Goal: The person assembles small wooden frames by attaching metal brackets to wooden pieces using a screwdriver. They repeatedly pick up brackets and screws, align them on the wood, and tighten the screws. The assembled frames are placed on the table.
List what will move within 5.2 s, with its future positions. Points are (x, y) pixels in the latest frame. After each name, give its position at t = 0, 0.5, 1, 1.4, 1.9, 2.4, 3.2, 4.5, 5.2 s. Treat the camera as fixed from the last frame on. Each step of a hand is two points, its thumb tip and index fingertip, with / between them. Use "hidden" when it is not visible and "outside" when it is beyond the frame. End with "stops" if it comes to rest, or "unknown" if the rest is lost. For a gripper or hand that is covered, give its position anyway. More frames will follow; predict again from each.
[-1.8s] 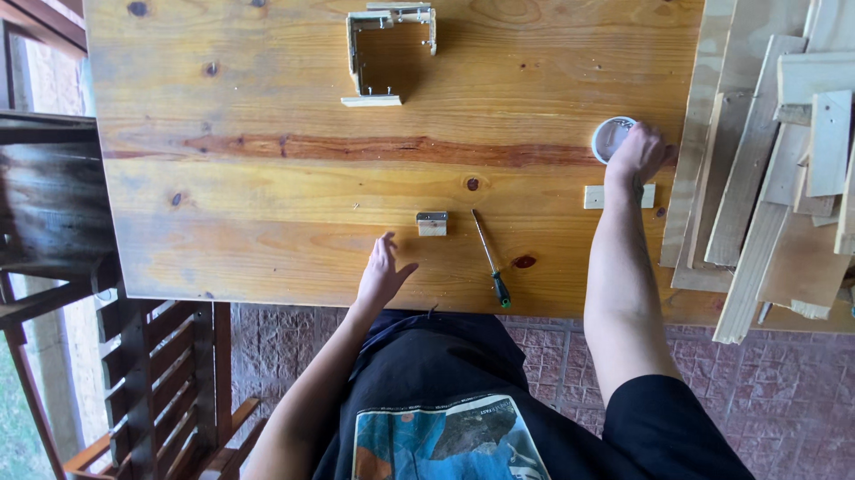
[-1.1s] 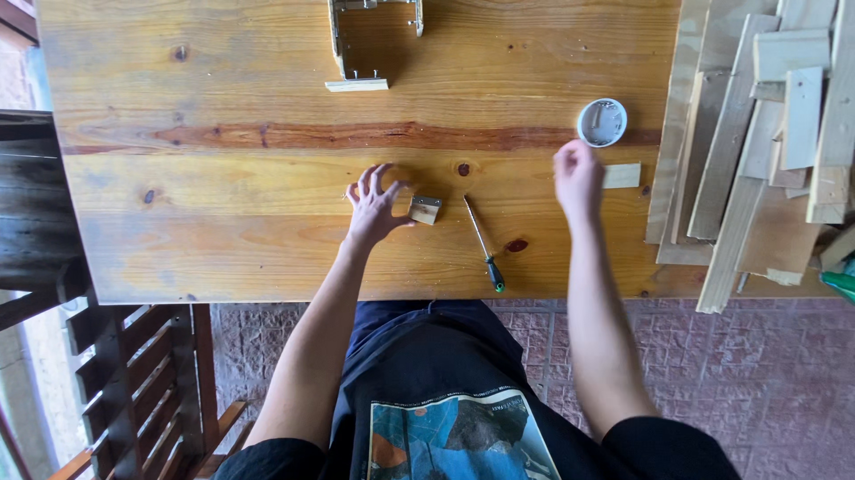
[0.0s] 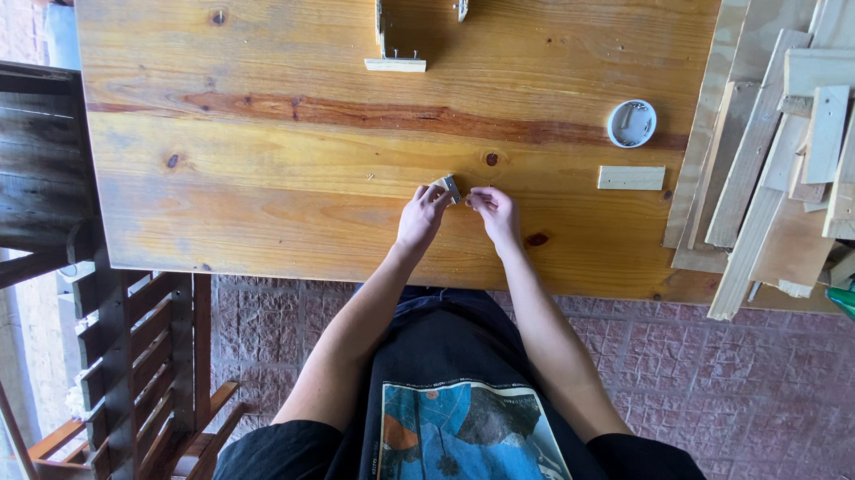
screwdriver with black and green handle: (504, 235) (504, 235) (504, 235) (504, 235) (504, 235) (504, 235) (504, 235) (495, 213) (470, 202)
right hand: (467, 195)/(470, 189) (464, 197)/(465, 190) (460, 199)/(460, 194) (458, 199)/(457, 193) (457, 198)/(456, 195) (457, 198)/(457, 194) (496, 229)/(524, 229) (507, 221)/(503, 214) (485, 207)/(487, 203)

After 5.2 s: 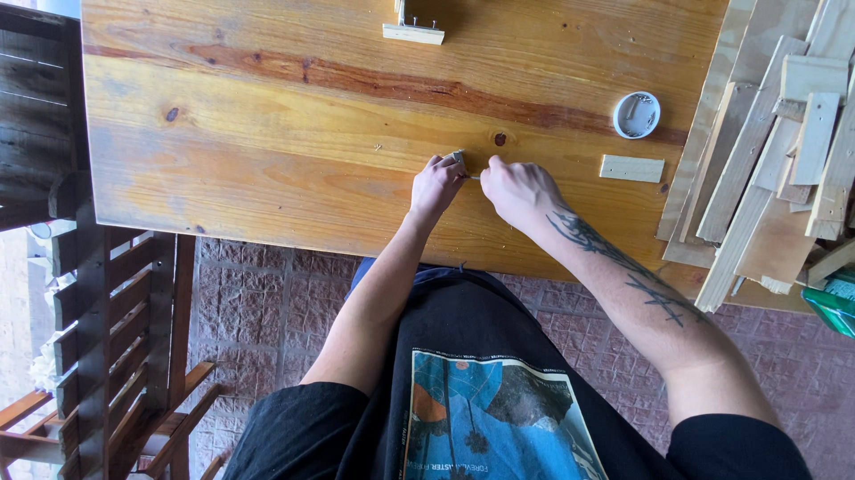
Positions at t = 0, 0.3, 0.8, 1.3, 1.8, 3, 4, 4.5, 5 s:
right hand: (496, 183)/(498, 179) (491, 184)/(485, 181) (491, 186)/(502, 167) (491, 193)/(504, 178) (495, 192)/(508, 177) (492, 192)/(497, 184) (497, 195)/(496, 183) stops

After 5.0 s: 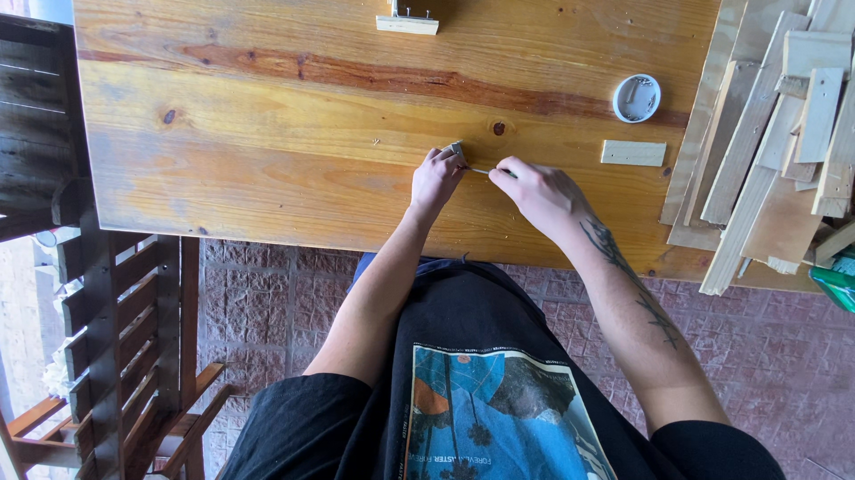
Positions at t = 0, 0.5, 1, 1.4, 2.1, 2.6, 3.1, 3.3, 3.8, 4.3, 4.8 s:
small wooden block with metal bracket: (454, 152) (455, 153) (455, 153) (455, 152) (449, 164) (453, 165) (455, 161) (452, 162) (456, 168) stops
screwdriver with black and green handle: (489, 172) (489, 173) (491, 173) (488, 171) (540, 175) (543, 166) stops
left hand: (465, 171)/(462, 168) (465, 170)/(463, 168) (464, 170)/(462, 168) (464, 170)/(462, 167) (456, 182)/(458, 178) (454, 191)/(461, 175) (455, 186)/(460, 162) (438, 186)/(450, 156) (449, 184)/(470, 133) (448, 189)/(467, 157) (450, 190)/(466, 158)
right hand: (501, 188)/(498, 180) (492, 184)/(498, 173) (495, 189)/(506, 171) (498, 188)/(496, 172) (539, 199)/(552, 202) (656, 102)/(653, 104) (658, 87)/(655, 94) (658, 89)/(657, 92) (485, 178)/(484, 175) (464, 173)/(466, 167) (466, 169)/(466, 163)

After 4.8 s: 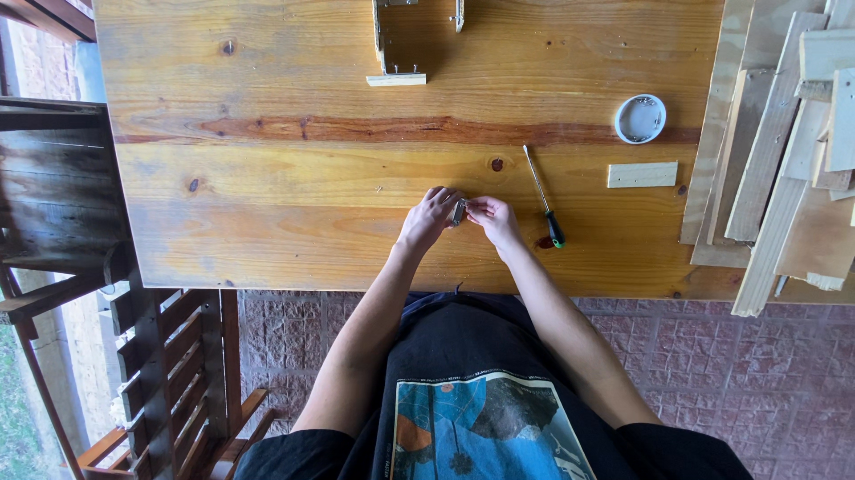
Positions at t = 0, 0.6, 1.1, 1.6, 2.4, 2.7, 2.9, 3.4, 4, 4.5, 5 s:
screwdriver with black and green handle: (544, 197) (544, 197) (544, 197) (544, 197) (544, 197) (544, 197) (544, 197) (543, 206) (507, 225) (504, 222) (481, 209)
left hand: (450, 230)/(461, 198) (453, 227)/(459, 195) (453, 227)/(457, 195) (453, 227)/(457, 197) (459, 204)/(459, 199) stops
right hand: (465, 206)/(466, 200) (455, 206)/(460, 202) (461, 204)/(461, 203) (458, 203)/(460, 206) (458, 202)/(460, 205) (457, 202)/(459, 204) (457, 205)/(461, 206) (556, 229)/(567, 221) (517, 236)/(519, 226) (513, 232)/(515, 223) (494, 215)/(496, 217)

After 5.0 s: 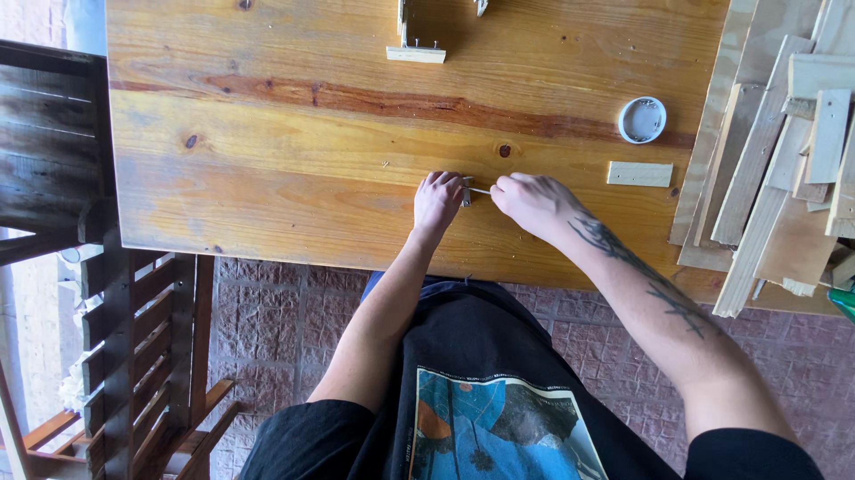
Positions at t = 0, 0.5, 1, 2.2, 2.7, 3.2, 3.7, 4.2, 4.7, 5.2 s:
screwdriver with black and green handle: (490, 193) (485, 190) (485, 186) (482, 189) (477, 191) (479, 179) (479, 179) (477, 178) (473, 179) (482, 187)
right hand: (505, 198)/(506, 199) (501, 191)/(507, 200) (491, 194)/(499, 184) (489, 203)/(499, 195) (486, 201)/(495, 205) (489, 185)/(481, 182) (486, 190)/(490, 188) (492, 187)/(498, 188) (483, 197)/(491, 189) (492, 192)/(497, 190)

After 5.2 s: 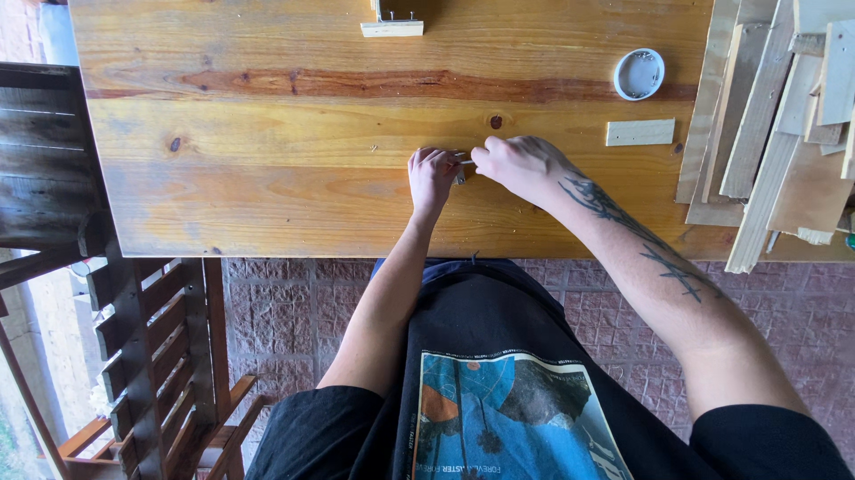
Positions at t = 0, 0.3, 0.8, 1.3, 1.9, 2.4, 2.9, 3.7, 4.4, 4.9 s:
small wooden block with metal bracket: (458, 172) (460, 171) (457, 171) (459, 170) (460, 172) (459, 170) (457, 169) (405, 176) (408, 167) (408, 167)
screwdriver with black and green handle: (472, 161) (468, 160) (468, 165) (473, 160) (478, 155) (481, 157) (502, 164) (542, 180) (548, 186) hidden
flat wooden strip with holes: (640, 132) (640, 132) (640, 132) (640, 132) (640, 132) (640, 132) (640, 132) (640, 132) (638, 136) (491, 153)
left hand: (462, 167)/(455, 163) (460, 168)/(455, 164) (459, 169)/(453, 164) (460, 167)/(455, 162) (463, 165)/(458, 160) (462, 166)/(457, 161) (460, 165)/(457, 162) (396, 182)/(403, 164) (602, 160)/(644, 112) (467, 166)/(488, 135)
right hand: (482, 165)/(487, 163) (479, 170)/(487, 163) (480, 167)/(483, 163) (492, 159)/(489, 158) (487, 152)/(495, 152) (494, 156)/(507, 158) (512, 161)/(532, 178) (547, 203)/(562, 202) (645, 150)/(659, 123) (505, 165)/(510, 137)

